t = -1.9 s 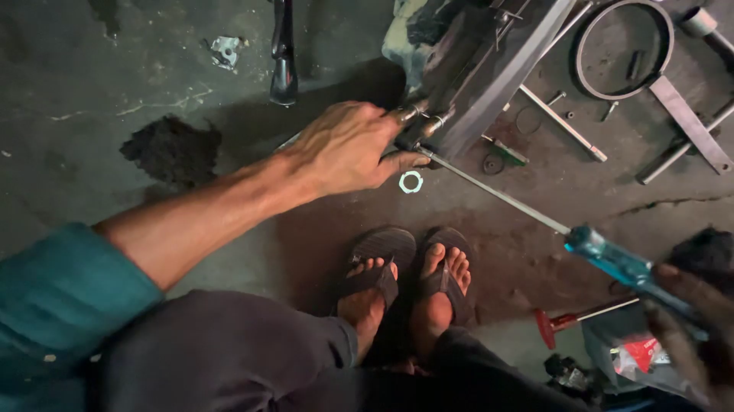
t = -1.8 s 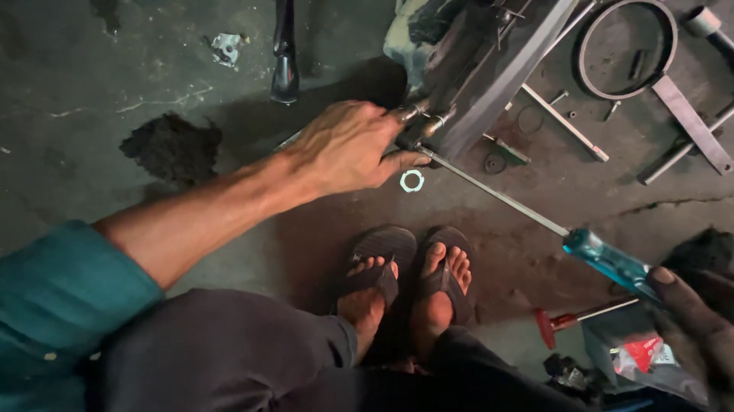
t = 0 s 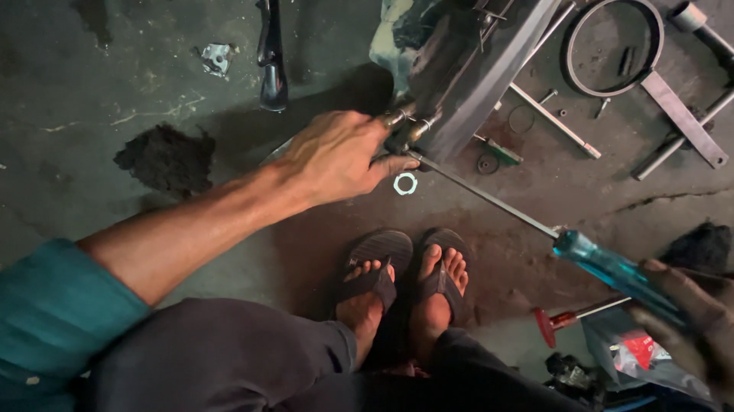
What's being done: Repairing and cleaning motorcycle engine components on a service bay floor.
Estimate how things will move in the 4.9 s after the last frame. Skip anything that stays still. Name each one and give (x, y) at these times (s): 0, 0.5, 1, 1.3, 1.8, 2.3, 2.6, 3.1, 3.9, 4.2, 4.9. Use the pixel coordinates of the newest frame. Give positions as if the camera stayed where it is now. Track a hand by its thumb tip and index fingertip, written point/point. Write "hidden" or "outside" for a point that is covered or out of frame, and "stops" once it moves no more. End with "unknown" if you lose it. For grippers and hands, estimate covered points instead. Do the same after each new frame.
blue-handled screwdriver: (557, 237) (540, 225) (522, 212) (542, 201) stops
grey air filter housing with hose: (468, 66) (451, 68) (451, 68) (451, 68) (451, 68) (464, 50) (460, 36) (464, 64) (430, 65) (432, 67) (428, 72)
black rag: (166, 160) (166, 160) (217, 183) (387, 234) (608, 145) (488, 84) (445, 91) (503, 134) (559, 50) (573, 51) (547, 110)
left hand: (413, 164)/(399, 122) (341, 138)/(318, 127) (203, 190)/(198, 177) (371, 246)/(377, 236) (367, 130)/(359, 57) (423, 169)/(422, 40) (430, 159)/(425, 23) (393, 191)/(408, 69) (432, 160)/(414, 60) (430, 165)/(428, 71) (430, 161)/(432, 66)

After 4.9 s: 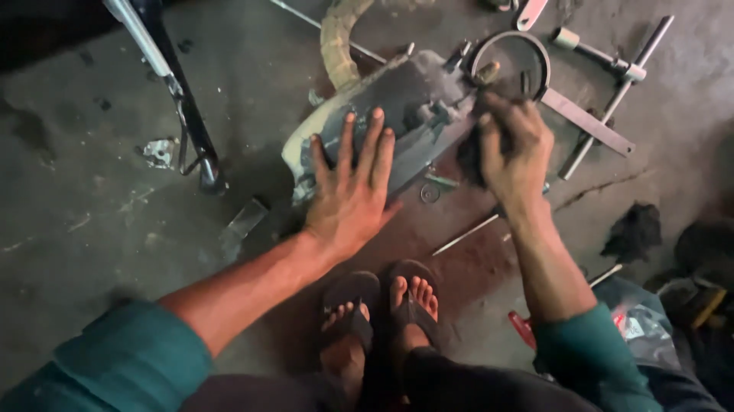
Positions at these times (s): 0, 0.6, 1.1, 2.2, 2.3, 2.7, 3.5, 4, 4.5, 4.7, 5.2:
grey air filter housing with hose: (382, 132) (381, 128) (400, 136) (402, 145) (398, 149) (405, 145) (406, 143) (410, 147) (393, 120) (384, 121) (384, 121)
black rag: (487, 143) (471, 147) (537, 163) (463, 39) (413, 104) (513, 64) (527, 67) (638, 39) (518, 193) (472, 193) (456, 146)
left hand: (401, 203)/(384, 126) (398, 206)/(386, 125) (384, 208)/(395, 133) (403, 194)/(414, 146) (405, 204)/(416, 151) (406, 196)/(417, 145) (410, 204)/(420, 143) (408, 218)/(422, 150) (398, 177)/(361, 92) (414, 133)/(397, 37) (427, 129)/(398, 55)
right hand: (490, 119)/(487, 99) (461, 120)/(468, 116) (558, 136)/(552, 129) (459, 37)/(461, 29) (416, 111)/(401, 76) (522, 25)/(520, 8) (530, 57)/(535, 33) (713, 10)/(670, 4) (536, 191)/(546, 177) (486, 193)/(494, 175) (429, 175)/(449, 122)

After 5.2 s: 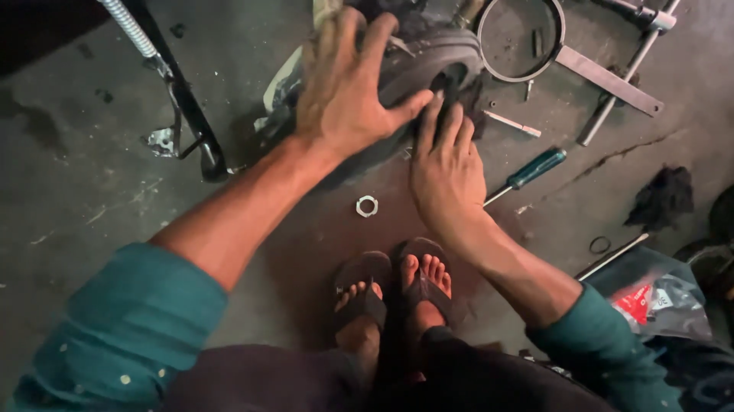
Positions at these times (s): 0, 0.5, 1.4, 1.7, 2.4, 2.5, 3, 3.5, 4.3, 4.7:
grey air filter housing with hose: (378, 92) (367, 89) (365, 91) (371, 94) (366, 88) (374, 83) (373, 91) (369, 89) (359, 85) (355, 89)
black rag: (456, 114) (428, 123) (454, 147) (513, 144) (446, 150) (439, 140) (425, 177) (415, 167) (424, 135) (374, 171)
left hand: (423, 97)/(387, 19) (419, 97)/(382, 17) (432, 101)/(401, 34) (436, 97)/(405, 33) (438, 113)/(418, 48) (439, 112)/(420, 47) (443, 124)/(428, 62) (434, 113)/(414, 46) (396, 74)/(368, 15) (395, 89)/(366, 15)
right hand: (430, 147)/(447, 89) (414, 144)/(419, 112) (452, 106)/(453, 108) (493, 133)/(484, 121) (462, 131)/(448, 121) (462, 133)/(452, 123) (433, 177)/(430, 171) (421, 175)/(430, 149) (423, 151)/(430, 134) (381, 186)/(380, 172)

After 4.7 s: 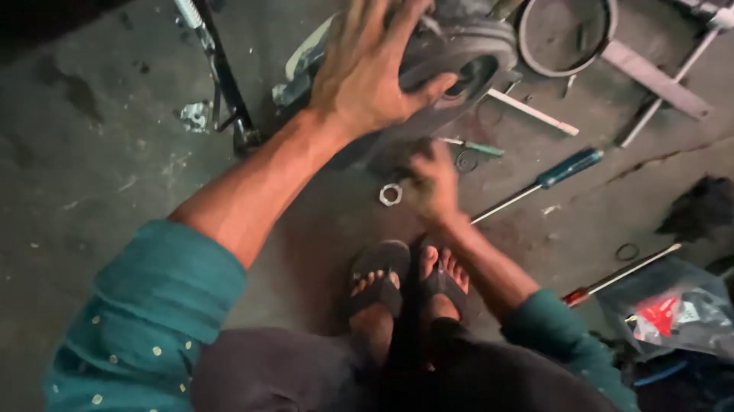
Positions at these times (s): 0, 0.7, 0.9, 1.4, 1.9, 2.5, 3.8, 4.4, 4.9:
grey air filter housing with hose: (401, 78) (398, 78) (404, 75) (401, 67) (382, 50) (420, 55) (492, 71) (447, 80) (443, 77)
black rag: (401, 162) (442, 140) (563, 104) (443, 188) (482, 178) stops
black rag: (700, 208) (700, 208) (700, 208) (700, 208) (700, 208) (700, 208) (614, 128) (470, 16) (484, 0)
left hand: (444, 81)/outside (445, 72)/outside (446, 75)/outside (447, 64)/outside (495, 48)/outside (472, 39)/outside (437, 46)/outside (414, 66)/outside (406, 64)/outside
right hand: (411, 179)/(412, 165) (460, 153)/(455, 137) (570, 117)/(582, 89) (449, 216)/(439, 184) unknown

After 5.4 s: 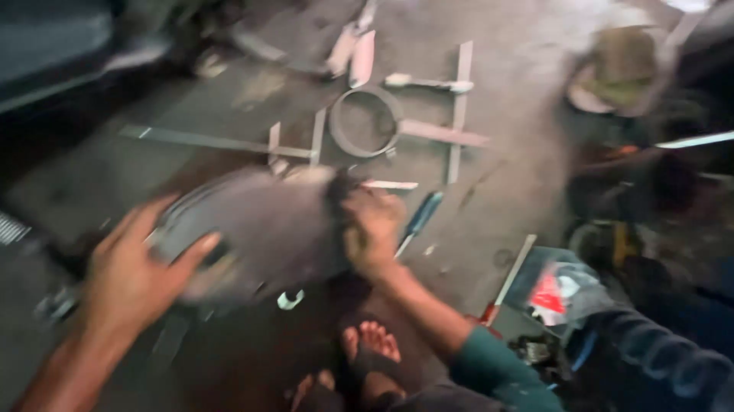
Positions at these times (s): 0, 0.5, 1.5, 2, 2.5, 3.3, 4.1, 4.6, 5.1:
grey air filter housing with hose: (262, 235) (258, 226) (257, 241) (254, 240) (250, 255) (260, 247) (260, 308) (267, 319) (252, 323)
black rag: (346, 200) (353, 217) (302, 207) (330, 174) (365, 194) (378, 216) (430, 229) (435, 182) (435, 182)
left hand: (213, 239)/(175, 198) (219, 219)/(177, 183) (215, 254)/(172, 212) (213, 252)/(168, 211) (205, 276)/(157, 233) (209, 271)/(167, 229) (196, 381)/(161, 321) outside/(186, 323) (276, 393)/(271, 307)
right hand: (346, 227)/(339, 204) (342, 242)/(340, 234) (286, 236)/(281, 228) (319, 184)/(310, 168) (354, 187)/(349, 192) (381, 206)/(384, 194) (413, 216)/(421, 223) (384, 280)/(374, 258) (397, 270)/(389, 257)

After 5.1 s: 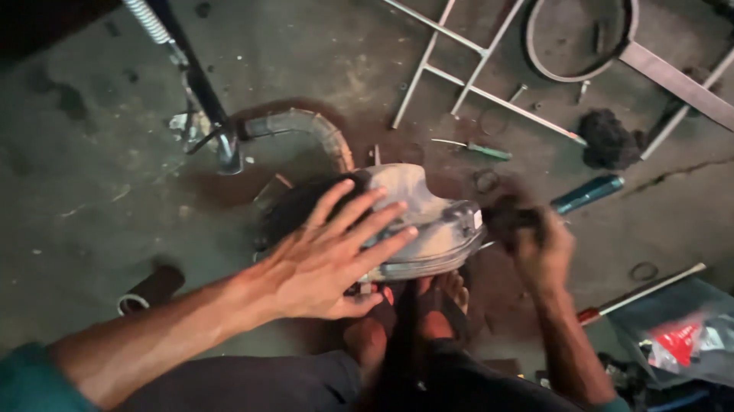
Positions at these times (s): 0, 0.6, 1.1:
grey air filter housing with hose: (378, 227) (367, 231) (414, 247)
black rag: (512, 220) (539, 217) (498, 273)
left hand: (377, 302)/(406, 220) (406, 295)/(433, 228) (397, 191)/(430, 162)
right hand: (526, 227)/(526, 210) (574, 189)/(547, 189) (510, 299)/(450, 238)

